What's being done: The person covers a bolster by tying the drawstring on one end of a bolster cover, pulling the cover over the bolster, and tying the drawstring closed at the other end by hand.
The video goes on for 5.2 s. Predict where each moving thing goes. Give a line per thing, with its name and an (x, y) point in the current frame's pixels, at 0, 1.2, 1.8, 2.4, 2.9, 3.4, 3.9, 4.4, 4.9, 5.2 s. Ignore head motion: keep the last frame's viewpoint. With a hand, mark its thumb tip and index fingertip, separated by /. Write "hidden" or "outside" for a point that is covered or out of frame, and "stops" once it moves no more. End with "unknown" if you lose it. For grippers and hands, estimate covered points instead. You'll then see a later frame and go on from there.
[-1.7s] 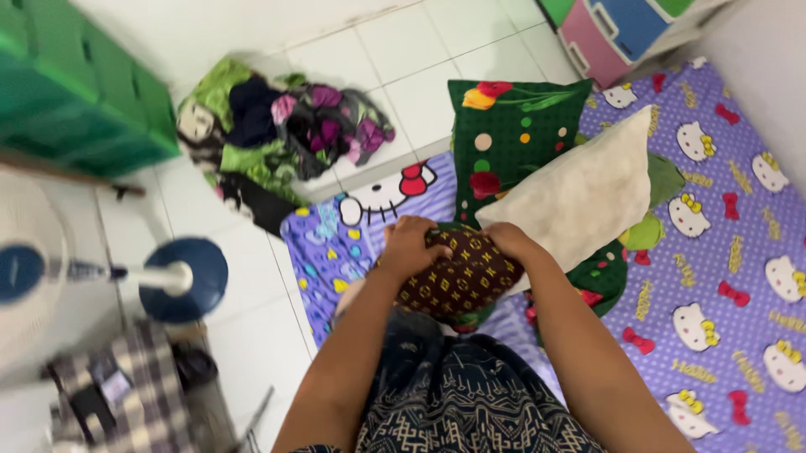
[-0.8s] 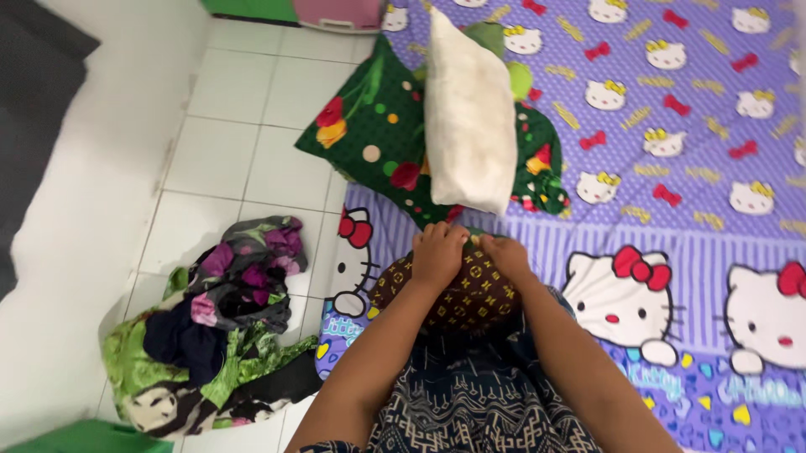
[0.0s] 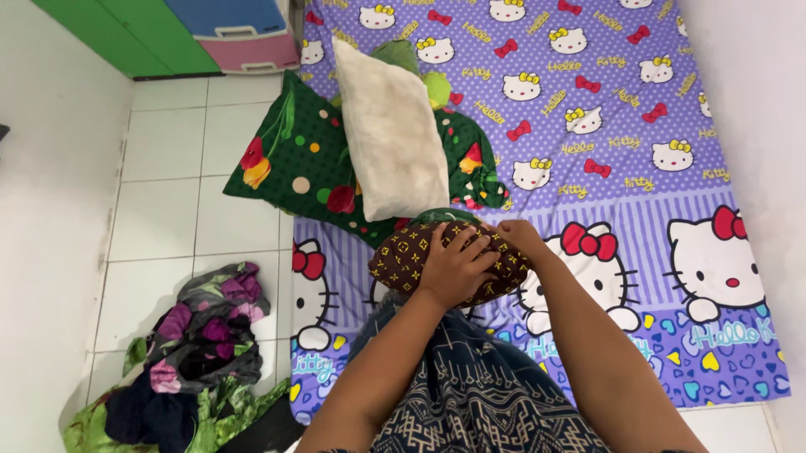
brown patterned bolster: (443, 262) (433, 233) (427, 221) (426, 221) (439, 218) (442, 212) (450, 202) (466, 207) stops
green floral drawstring bolster cover: (451, 220) (458, 199) (471, 207) (459, 200) (460, 270) (459, 267) (454, 261) (449, 265) stops
left hand: (493, 276)/(495, 257) (477, 241)/(479, 223) (473, 236)/(474, 216) (472, 234)/(472, 214) (478, 252)/(500, 208) (470, 235)/(496, 196) (472, 234)/(495, 176) (466, 248)/(499, 184) (470, 239)/(498, 184) (468, 232)/(497, 182)
right hand: (485, 226)/(506, 243) (488, 221)/(494, 210) (499, 228)/(504, 233) (487, 253)/(492, 245) (509, 242)/(513, 241) (509, 241)/(520, 239) (481, 266)/(472, 255) (477, 287)/(477, 260) (474, 272)/(472, 265) (472, 265)/(469, 264)

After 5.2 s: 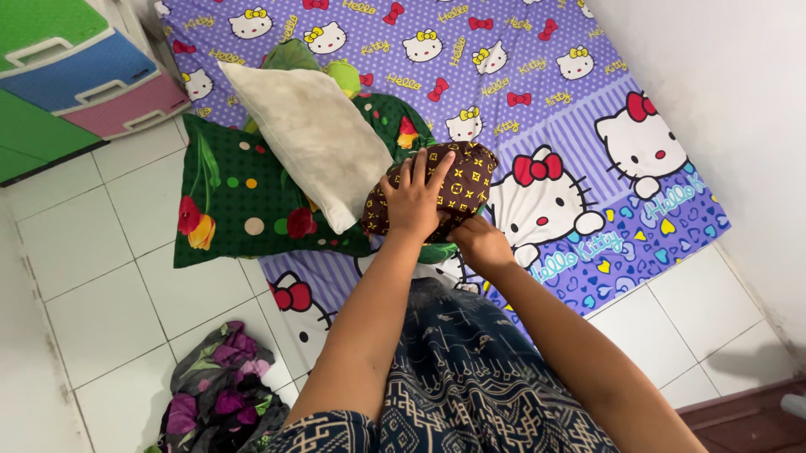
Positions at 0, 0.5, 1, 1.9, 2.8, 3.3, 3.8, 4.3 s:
brown patterned bolster: (435, 191) (469, 178) (487, 179) (472, 162) (484, 160) (481, 174) (483, 211) (471, 210)
green floral drawstring bolster cover: (437, 250) (440, 248) (446, 245) (440, 249) (444, 245) (440, 249) (433, 226) (422, 228)
left hand: (440, 211)/(450, 153) (436, 238)/(462, 176) (452, 206)/(474, 177) (478, 213)/(468, 162) (449, 228)/(448, 211) (446, 238)/(450, 228) (462, 290)/(467, 277) (467, 284)/(448, 280)
right hand: (457, 240)/(454, 240) (483, 223)/(483, 214) (470, 254)/(477, 233) (456, 250)/(452, 233) (476, 220)/(484, 219) (470, 226)/(483, 220) (469, 258)/(457, 203) (446, 244)/(443, 207)

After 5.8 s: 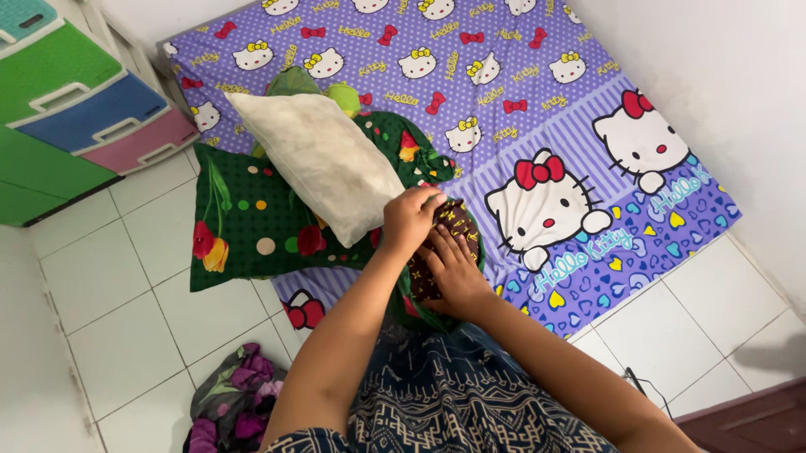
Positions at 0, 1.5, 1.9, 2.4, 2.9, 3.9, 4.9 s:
brown patterned bolster: (443, 249) (440, 243) (446, 242) (451, 226) (477, 216) (454, 217) (465, 230)
green floral drawstring bolster cover: (431, 287) (428, 256) (433, 249) (445, 236) (477, 231) (456, 228) (461, 241)
left hand: (443, 195)/(439, 191) (427, 277)/(452, 207) (441, 293)/(470, 234) (457, 236)/(463, 224) (452, 208)/(426, 179) (411, 224)/(406, 207) (445, 193)/(447, 193)
right hand: (424, 305)/(420, 245) (463, 265)/(471, 252) (488, 241)/(493, 244) (502, 237)/(502, 238) (535, 219)/(533, 220) (438, 258)/(431, 229) (430, 235)/(440, 213)

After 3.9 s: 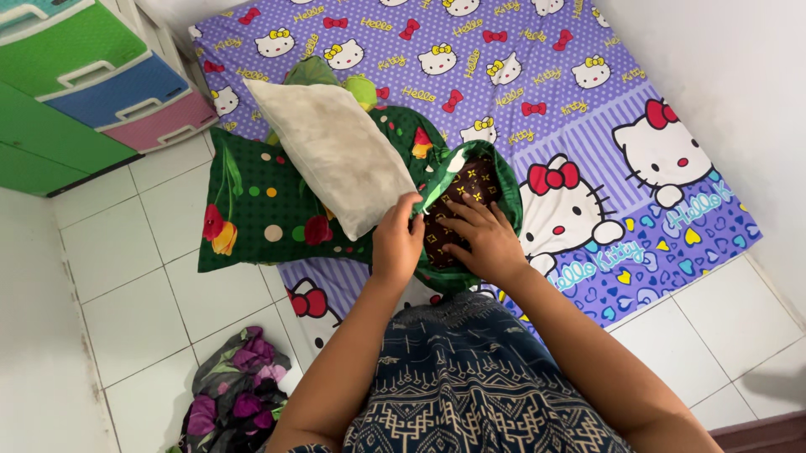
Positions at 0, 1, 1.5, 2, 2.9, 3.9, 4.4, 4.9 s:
brown patterned bolster: (463, 211) (475, 225) (461, 243) hidden hidden hidden hidden hidden
green floral drawstring bolster cover: (466, 221) (470, 235) (459, 246) (444, 219) (460, 244) (454, 233) (453, 243) (439, 236)
left hand: (421, 216)/(417, 198) (457, 185)/(459, 185) (463, 243)/(459, 225) (449, 220)/(444, 192) (434, 197)/(443, 213) (416, 180)/(429, 196) (427, 180)/(440, 196) (405, 161)/(416, 180)
right hand: (446, 251)/(441, 222) (439, 227)/(450, 206) (462, 183)/(457, 180) (543, 156)/(540, 162) (471, 216)/(475, 186) (442, 247)/(456, 209) (453, 233)/(458, 226) (433, 251)/(441, 222)

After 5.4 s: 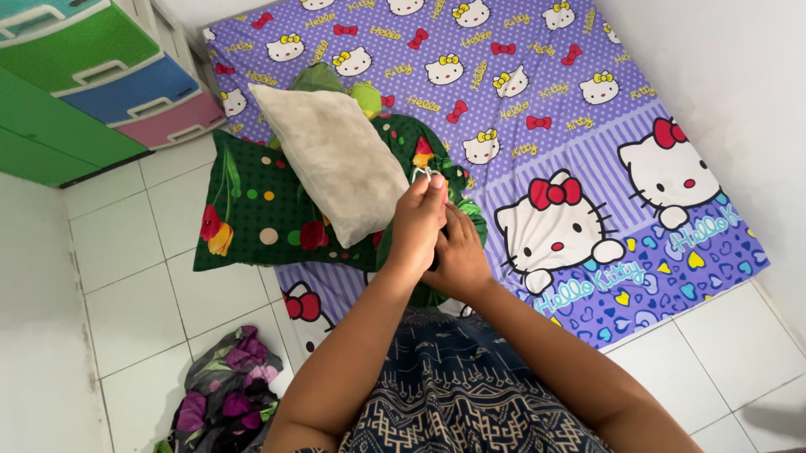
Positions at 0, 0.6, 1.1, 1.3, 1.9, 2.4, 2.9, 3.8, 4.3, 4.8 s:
green floral drawstring bolster cover: (435, 244) (440, 256) (438, 254) (439, 254) (444, 253) (448, 249) (449, 252) (447, 249) (448, 249) (455, 248)
left hand: (437, 176)/(443, 200) (408, 170)/(415, 196) (432, 190)/(427, 206) (447, 214)/(449, 215) (450, 218)/(453, 217) (445, 214)/(449, 210) (455, 217)/(453, 212) (446, 214)/(443, 216) (451, 210)/(454, 221) (446, 202)/(450, 208)
right hand: (416, 270)/(428, 218) (430, 249)/(439, 230) (444, 230)/(443, 225) (447, 226)/(447, 220) (446, 232)/(447, 222) (461, 219)/(454, 216) (459, 221)/(456, 216) (458, 219)/(460, 213) (451, 231)/(455, 216) (484, 227)/(483, 232)

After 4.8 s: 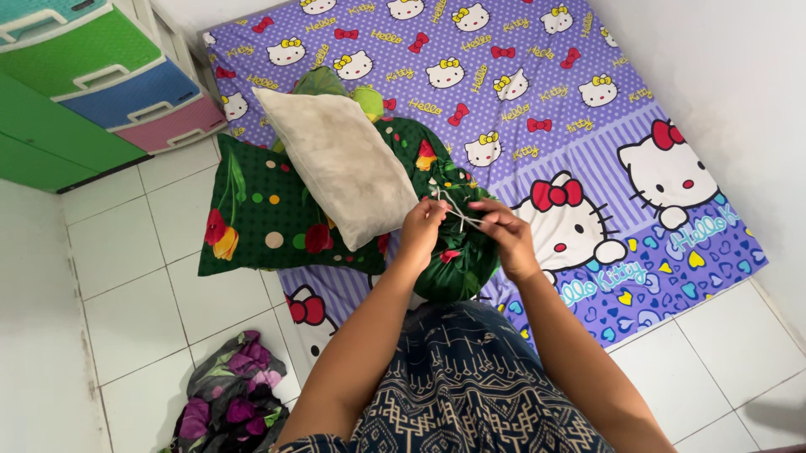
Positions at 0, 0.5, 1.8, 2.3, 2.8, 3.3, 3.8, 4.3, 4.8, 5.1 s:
left hand: (444, 204)/(448, 209) (427, 196)/(434, 196) (406, 189)/(409, 189) (433, 204)/(423, 224) (458, 210)/(437, 219) (451, 207)/(439, 216) (455, 212)/(444, 216) (444, 199)/(448, 200) (440, 193)/(442, 196) (465, 224)/(465, 217)
right hand: (482, 228)/(482, 233) (535, 215)/(530, 220) (544, 206)/(544, 220) (475, 230)/(508, 222) (463, 229)/(496, 221) (461, 224)/(494, 213) (469, 220)/(483, 203) (462, 220)/(479, 202) (501, 195)/(502, 200) (490, 194)/(486, 178)

